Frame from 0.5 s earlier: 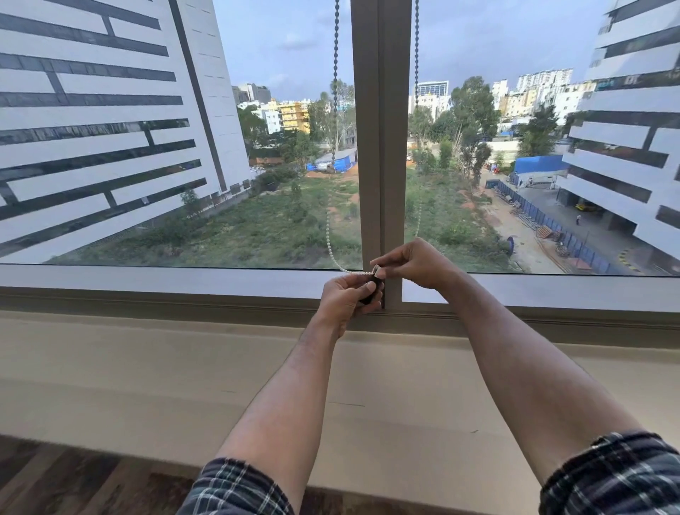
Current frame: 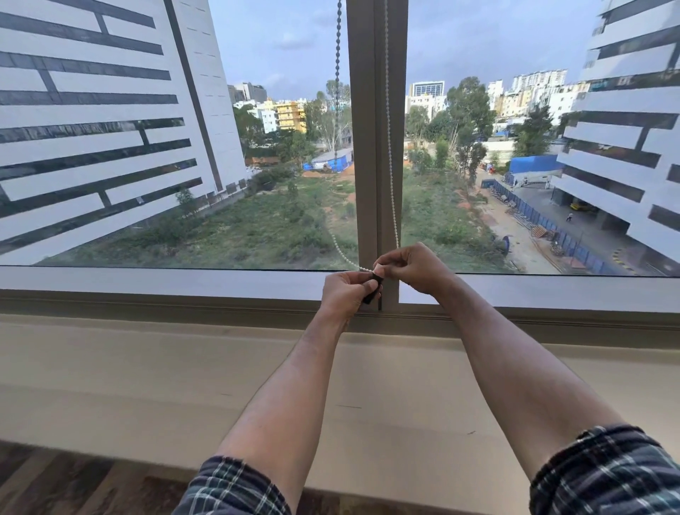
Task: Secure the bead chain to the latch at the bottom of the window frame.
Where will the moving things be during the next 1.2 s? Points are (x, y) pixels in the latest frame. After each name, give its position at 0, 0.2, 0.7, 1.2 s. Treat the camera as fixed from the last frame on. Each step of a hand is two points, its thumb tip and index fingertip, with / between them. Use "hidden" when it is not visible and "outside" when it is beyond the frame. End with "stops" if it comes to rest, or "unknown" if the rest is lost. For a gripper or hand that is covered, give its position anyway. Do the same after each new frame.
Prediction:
white bead chain loop: (363, 175) (370, 172) stops
small black chain latch: (371, 290) (374, 285) (372, 307) (374, 307)
left hand: (374, 286)/(377, 280) (377, 283)/(376, 277) (374, 307)/(369, 300) (372, 310)/(370, 303)
right hand: (378, 274)/(375, 271) (375, 270)/(372, 266) (371, 301)/(379, 298) (370, 305)/(371, 304)

